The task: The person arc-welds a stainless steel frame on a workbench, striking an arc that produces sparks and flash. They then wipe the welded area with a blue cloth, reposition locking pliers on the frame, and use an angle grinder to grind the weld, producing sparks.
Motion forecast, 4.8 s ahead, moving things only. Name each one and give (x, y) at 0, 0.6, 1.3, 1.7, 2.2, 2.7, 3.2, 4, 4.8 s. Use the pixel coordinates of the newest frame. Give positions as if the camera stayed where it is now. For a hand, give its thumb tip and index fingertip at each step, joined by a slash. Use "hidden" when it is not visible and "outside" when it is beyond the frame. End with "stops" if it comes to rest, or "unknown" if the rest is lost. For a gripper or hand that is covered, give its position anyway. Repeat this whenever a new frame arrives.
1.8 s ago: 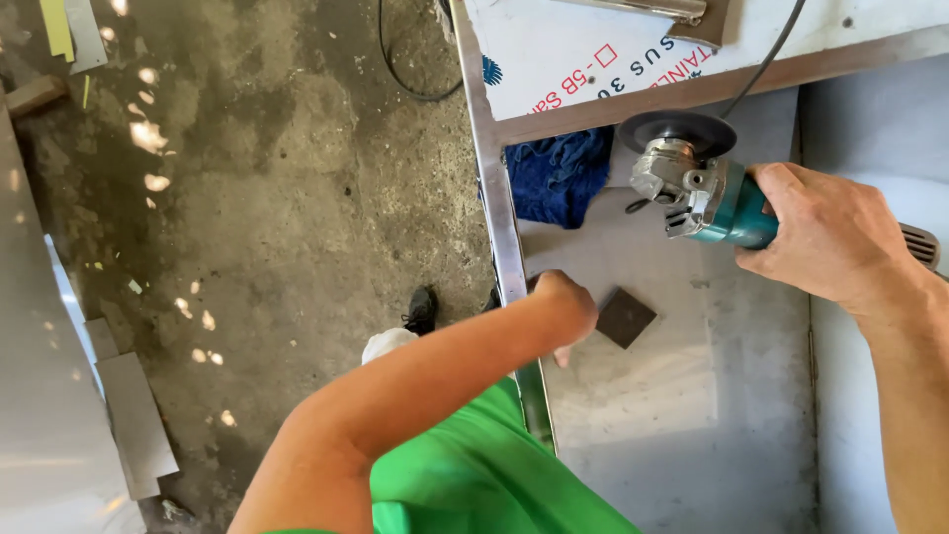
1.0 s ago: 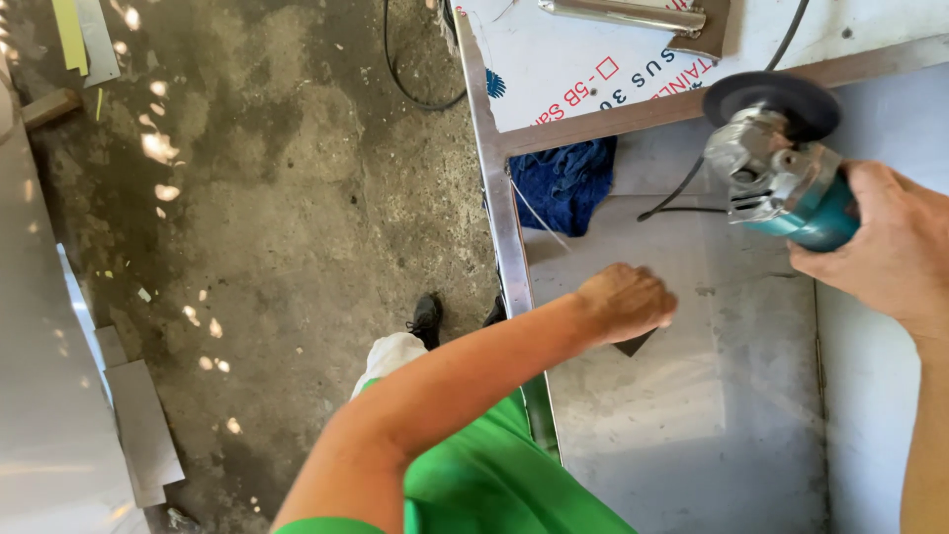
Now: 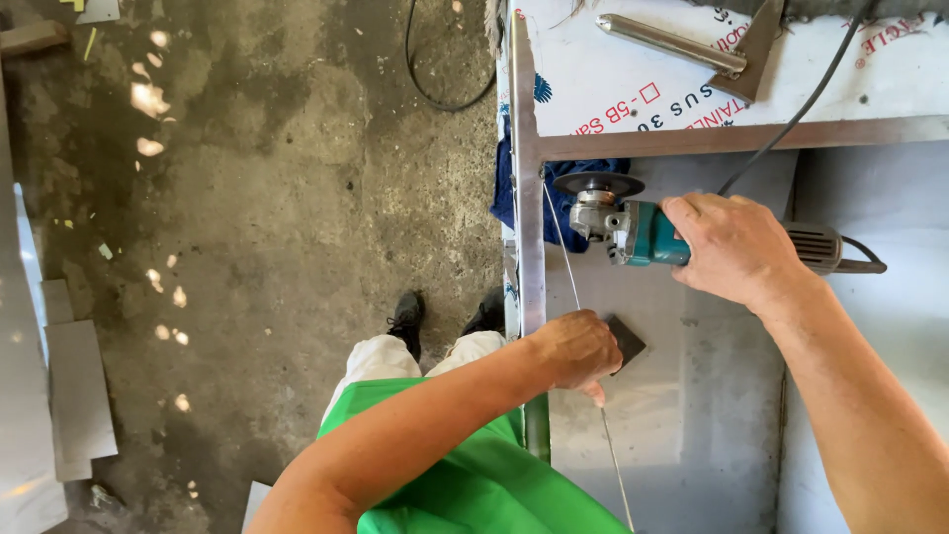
teal angle grinder: (679, 233) (671, 228) (669, 229) (667, 229) (667, 228) (668, 230) (680, 230) (732, 238) (664, 231)
thin metal filler rod: (589, 353) (588, 351) (592, 351) (592, 351) (591, 350) (594, 351) (602, 351) (578, 352) (566, 343)
left hand: (598, 408)/(591, 370) (597, 408)/(591, 371) (599, 409)/(593, 369) (599, 410)/(595, 366) (601, 411)/(596, 369) (602, 409)/(598, 371) (614, 404)/(605, 369) (589, 408)/(596, 371) (568, 409)/(580, 378)
right hand: (683, 269)/(675, 216) (675, 267)/(667, 212) (672, 263)/(662, 212) (671, 263)/(665, 214) (672, 263)/(665, 214) (673, 265)/(666, 217) (683, 270)/(679, 213) (736, 271)/(754, 214) (673, 266)/(665, 214)

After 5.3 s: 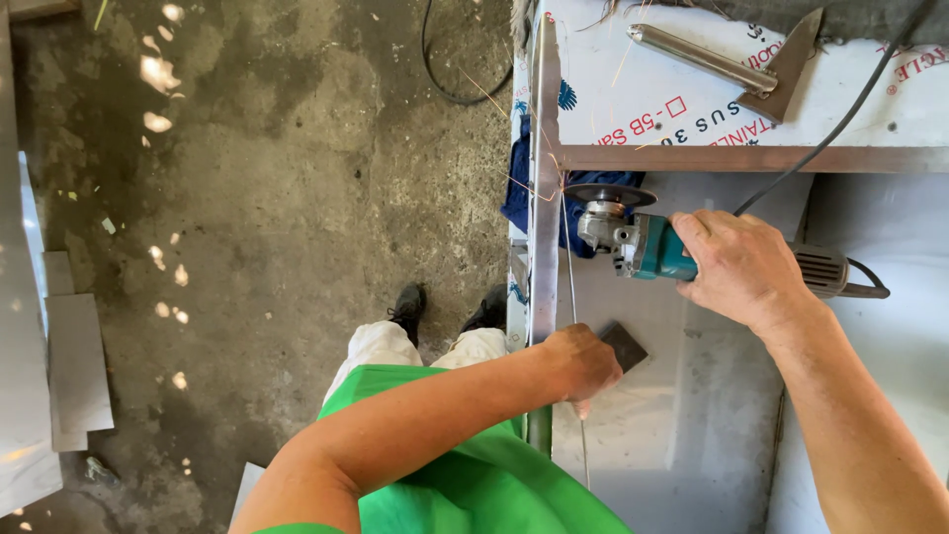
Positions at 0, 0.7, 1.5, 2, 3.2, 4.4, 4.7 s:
teal angle grinder: (679, 248) (716, 242) (742, 267) (688, 250) (677, 252) stops
thin metal filler rod: (577, 356) (618, 353) (594, 357) (603, 357) (597, 362) stops
left hand: (578, 417)/(589, 388) (639, 403)/(627, 375) (584, 408)/(594, 381) (610, 405)/(631, 373) (600, 407)/(616, 379) stops
right hand: (685, 283)/(683, 232) (712, 285)/(719, 218) (734, 304)/(751, 247) (692, 290)/(694, 236) (682, 288)/(683, 238) stops

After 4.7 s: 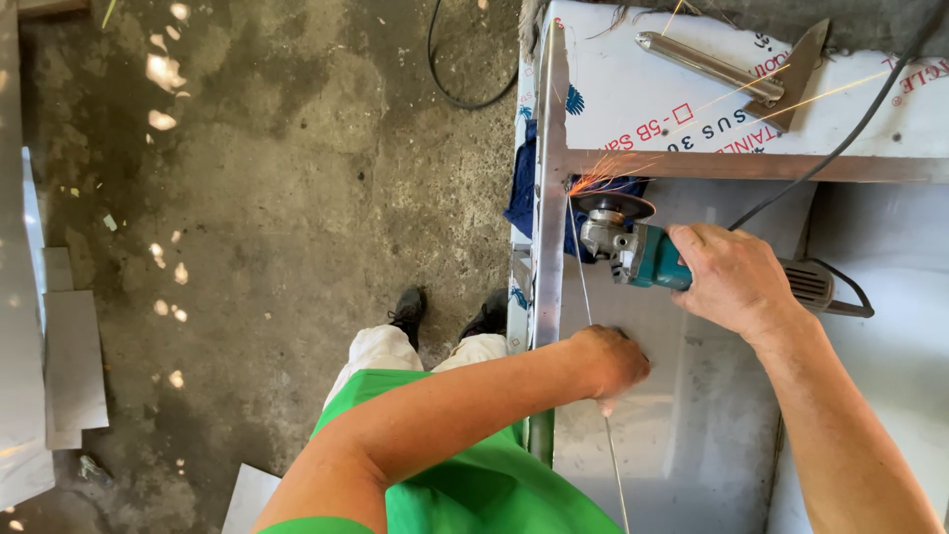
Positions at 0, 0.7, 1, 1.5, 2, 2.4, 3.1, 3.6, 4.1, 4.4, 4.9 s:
teal angle grinder: (676, 257) (678, 258) (678, 258) (737, 259) (814, 270) (782, 279) (793, 265) (705, 267) (688, 260) stops
thin metal filler rod: (598, 365) (594, 367) (594, 367) (657, 346) (568, 355) (696, 324) (677, 334) (579, 362) (571, 360) stops
left hand: (600, 415)/(617, 384) (596, 413)/(614, 385) (596, 414)/(613, 385) (679, 385)/(673, 361) (584, 394)/(597, 379) (703, 338)/(698, 330) (687, 340)/(691, 336) (588, 411)/(606, 389) (568, 411)/(586, 391) stops
right hand: (680, 295)/(680, 241) (681, 295)/(680, 240) (682, 294)/(681, 241) (731, 300)/(744, 242) (801, 313)/(838, 255) (767, 321)/(796, 257) (775, 307)/(808, 239) (706, 302)/(712, 250) (690, 293)/(689, 242) stops

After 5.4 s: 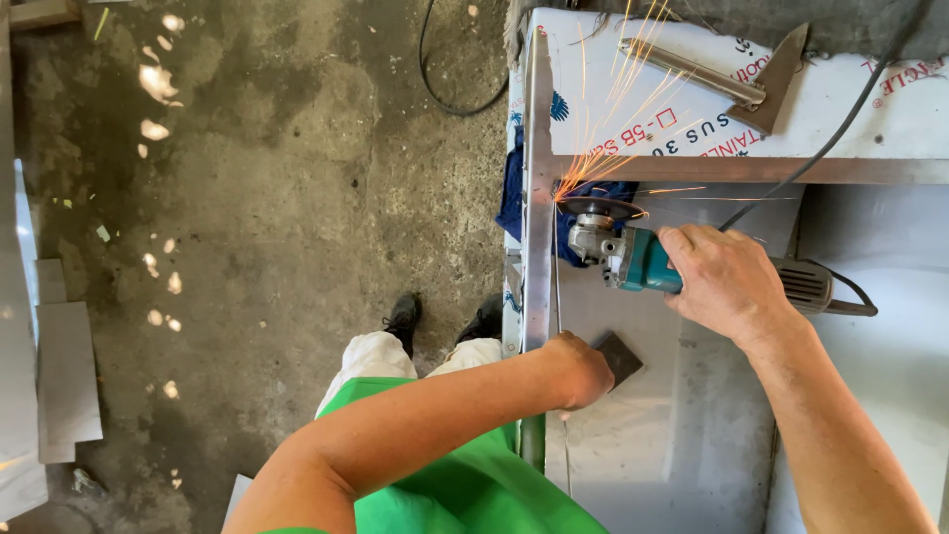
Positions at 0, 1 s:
teal angle grinder: (670, 261) (804, 253)
thin metal filler rod: (562, 365) (601, 335)
left hand: (556, 410)/(575, 396) (628, 353)/(634, 348)
right hand: (673, 293)/(668, 245) (789, 296)/(829, 226)

